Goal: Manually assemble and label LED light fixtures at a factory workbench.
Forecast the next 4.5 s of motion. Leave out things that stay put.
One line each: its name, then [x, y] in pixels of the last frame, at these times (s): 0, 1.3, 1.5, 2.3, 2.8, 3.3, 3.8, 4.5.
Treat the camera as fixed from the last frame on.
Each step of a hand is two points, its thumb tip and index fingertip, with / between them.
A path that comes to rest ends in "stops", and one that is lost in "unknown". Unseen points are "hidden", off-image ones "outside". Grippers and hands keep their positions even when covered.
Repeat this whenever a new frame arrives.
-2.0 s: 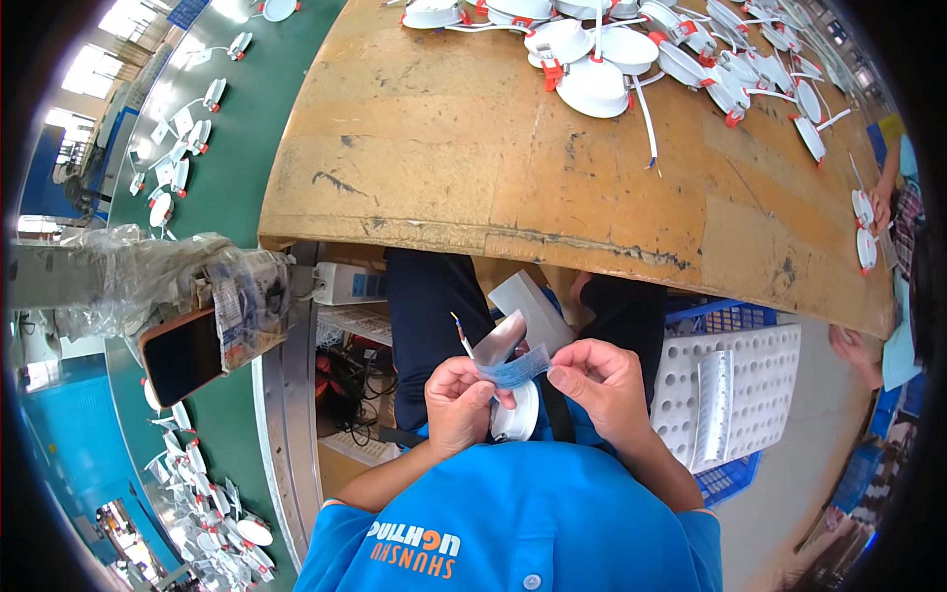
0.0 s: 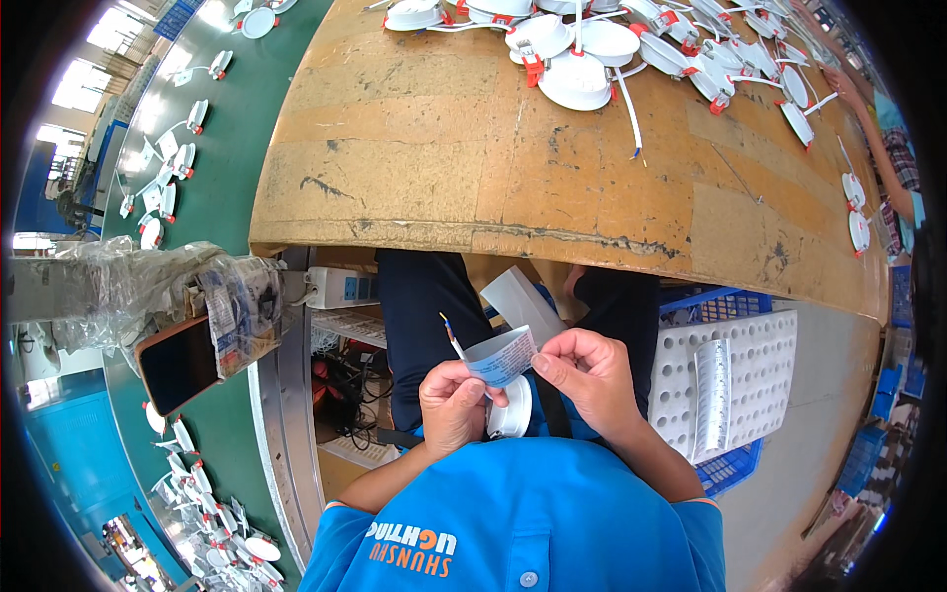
white round LED downlight with red clips and cable: [507, 406] [507, 409] [508, 412] [503, 401] [516, 394] [542, 439] [543, 442] [534, 456]
silver printed label: [500, 357] [502, 353] [506, 354] [499, 340] [551, 305] [539, 346] [541, 349] [532, 397]
left hand: [472, 384]/[476, 374] [466, 376]/[475, 365] [465, 377]/[478, 366] [471, 373]/[461, 346] [503, 373]/[486, 350] [512, 367]/[540, 327] [527, 371]/[542, 346] [505, 395]/[528, 367]
right hand: [537, 363]/[541, 361] [548, 352]/[548, 348] [553, 350]/[547, 335] [553, 338]/[549, 330] [522, 377]/[516, 369] [571, 405]/[558, 424] [566, 409]/[557, 429] [548, 454]/[547, 461]

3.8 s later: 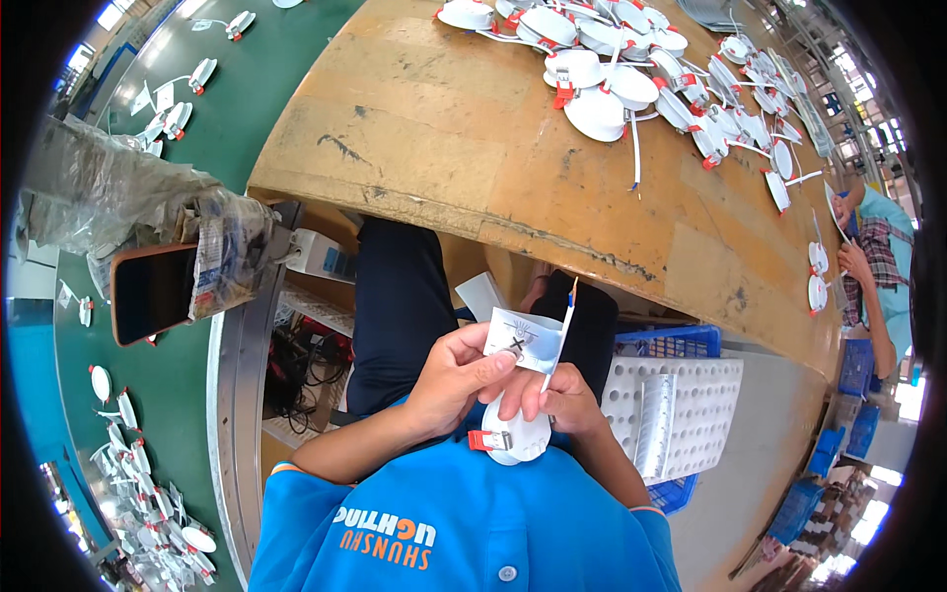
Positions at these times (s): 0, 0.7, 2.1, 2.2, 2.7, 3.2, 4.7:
white round LED downlight with red clips and cable: [515, 431] [508, 442] [505, 445] [505, 445] [504, 443] [502, 444] [496, 441]
silver printed label: [524, 340] [516, 381] [505, 377] [505, 375] [503, 372] [500, 374] [490, 374]
left hand: [509, 359]/[523, 339] [492, 376]/[515, 353] [512, 394]/[529, 377] [512, 382]/[525, 367] [499, 369]/[517, 366] [505, 381]/[516, 371] [496, 377]/[507, 374]
right hand: [543, 399]/[528, 421] [524, 440]/[519, 448] [518, 438]/[512, 444] [516, 438]/[511, 442] [514, 438]/[510, 444] [513, 437]/[508, 443] [506, 435]/[502, 441]

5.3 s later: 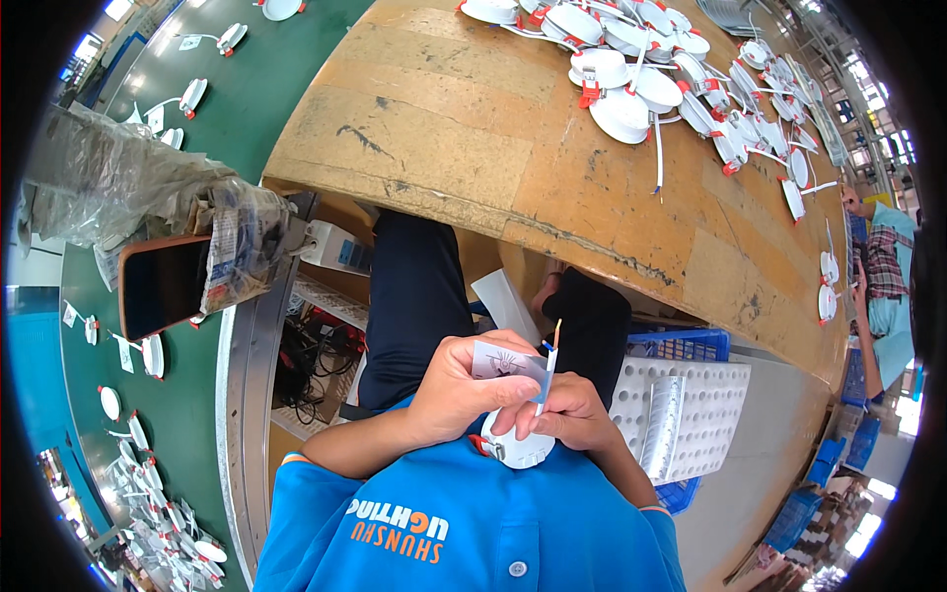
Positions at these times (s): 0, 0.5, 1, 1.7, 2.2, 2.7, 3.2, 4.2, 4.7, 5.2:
white round LED downlight with red clips and cable: [518, 440] [520, 426] [587, 297] [545, 253] [550, 226] [539, 281] [451, 256] [558, 205] [564, 203] [563, 137]
silver printed label: [509, 369] [528, 354] [572, 256] [623, 181] [632, 191] [588, 189] [568, 273] [574, 304] [581, 308] [615, 208]
left hand: [526, 372]/[536, 364] [524, 372]/[535, 342] [523, 328]/[518, 308] [490, 258]/[491, 224] [547, 215]/[544, 177] [534, 240]/[541, 229] [481, 254]/[490, 246] [536, 251]/[547, 237] [551, 255]/[569, 242] [562, 183]/[588, 154]
right hand: [527, 432]/[522, 439] [534, 418]/[525, 423] [575, 303]/[586, 285] [554, 228]/[554, 223] [559, 195]/[559, 179] [562, 244]/[567, 181] [622, 301]/[607, 263] [693, 219]/[701, 202] [715, 216]/[720, 207] [743, 210]/[743, 212]

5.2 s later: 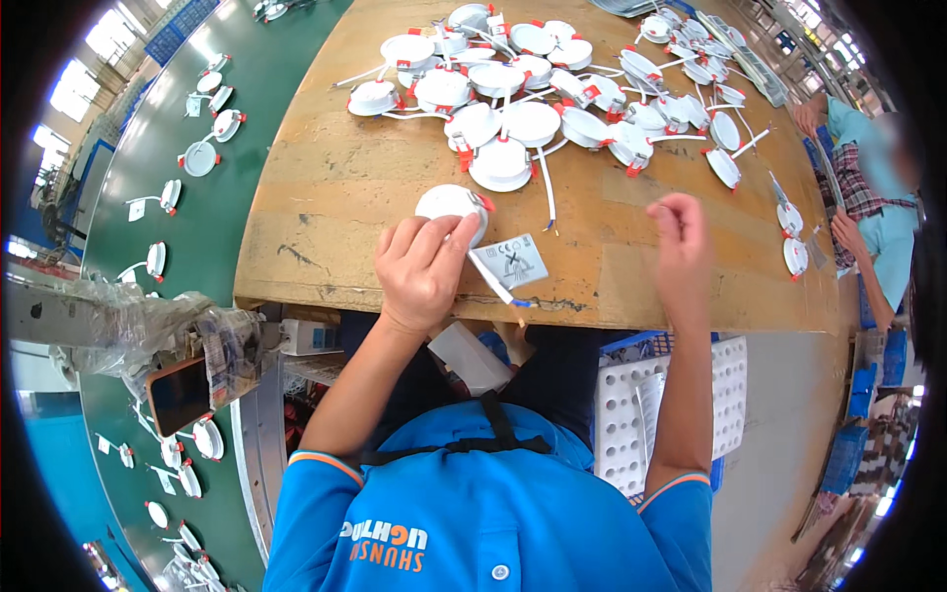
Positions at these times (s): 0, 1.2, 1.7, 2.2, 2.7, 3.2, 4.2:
white round LED downlight with red clips and cable: [451, 216] [432, 240] [447, 376] [447, 416] [445, 409] [444, 407] [438, 403]
silver printed label: [513, 262] [519, 269] [511, 376] [510, 402] [502, 377] [493, 366] [489, 364]
thin metal pick tool: [660, 212] hidden hidden hidden [557, 382] [515, 372] [515, 371]
left hand: [463, 254]/[474, 225] [469, 273]/[485, 249] [463, 396]/[469, 387] [498, 400]/[491, 392] [504, 377]/[499, 384] [493, 365]/[488, 372] [487, 362]/[484, 365]
right hand: [654, 211]/[656, 212] [544, 303]/[550, 315] [546, 403]/[558, 402] [539, 428]/[546, 422] [568, 402]/[554, 387] [527, 375]/[531, 372] [532, 376]/[538, 369]

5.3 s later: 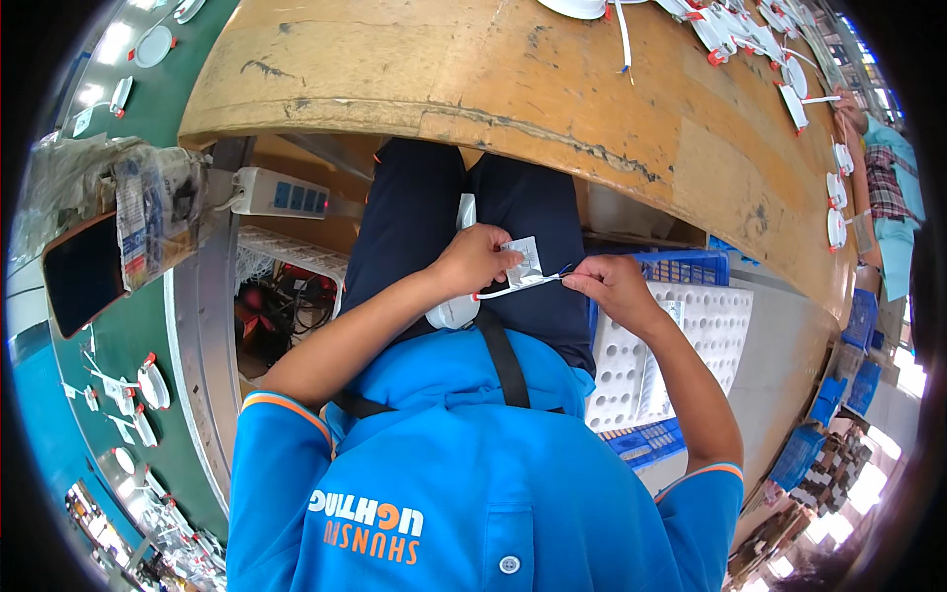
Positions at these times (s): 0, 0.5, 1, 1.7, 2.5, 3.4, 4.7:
thin metal pick tool: [564, 271] [560, 271] [544, 270] hidden hidden hidden hidden
left hand: [519, 261]/[514, 264] [531, 272]/[524, 273] [526, 268]/[521, 268] [525, 275]/[519, 277] [531, 263]/[522, 272] [534, 264]/[525, 275] [537, 265]/[528, 277]
right hand: [572, 286]/[575, 282] [567, 283]/[572, 278] [560, 277]/[567, 272] [540, 296]/[562, 284] [531, 302]/[554, 295] [525, 305]/[555, 298] [543, 313]/[568, 304]

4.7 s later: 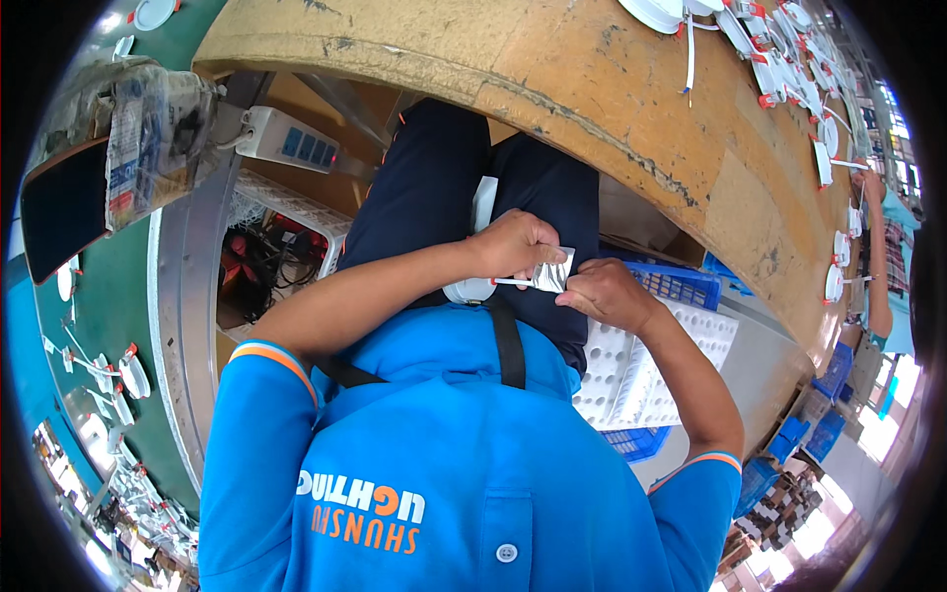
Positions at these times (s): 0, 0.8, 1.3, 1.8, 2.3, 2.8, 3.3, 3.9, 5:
white round LED downlight with red clips and cable: [469, 284] [464, 284] [454, 282] [456, 283] [457, 280] [456, 271] [453, 265] [452, 260] [456, 257]
silver printed label: [552, 269] [545, 252] [542, 259] [539, 254] [538, 255] [540, 260] [535, 255] stops
thin metal pick tool: hidden [578, 254] [579, 270] [576, 272] [576, 267] [578, 272] [566, 261] [565, 273] [561, 265]
left hand: [562, 258]/[550, 268] [556, 242]/[545, 253] [538, 270]/[520, 271] [534, 256]/[525, 262] [549, 265]/[547, 262] [555, 263]/[548, 268] [549, 249]/[546, 258] stops
right hand: [560, 307]/[585, 302] [575, 264]/[574, 272] [566, 277]/[567, 285] [565, 280]/[571, 289] [565, 279]/[569, 287] [569, 283]/[573, 290] [581, 271]/[587, 266] [579, 280]/[587, 282] [577, 274]/[582, 274]

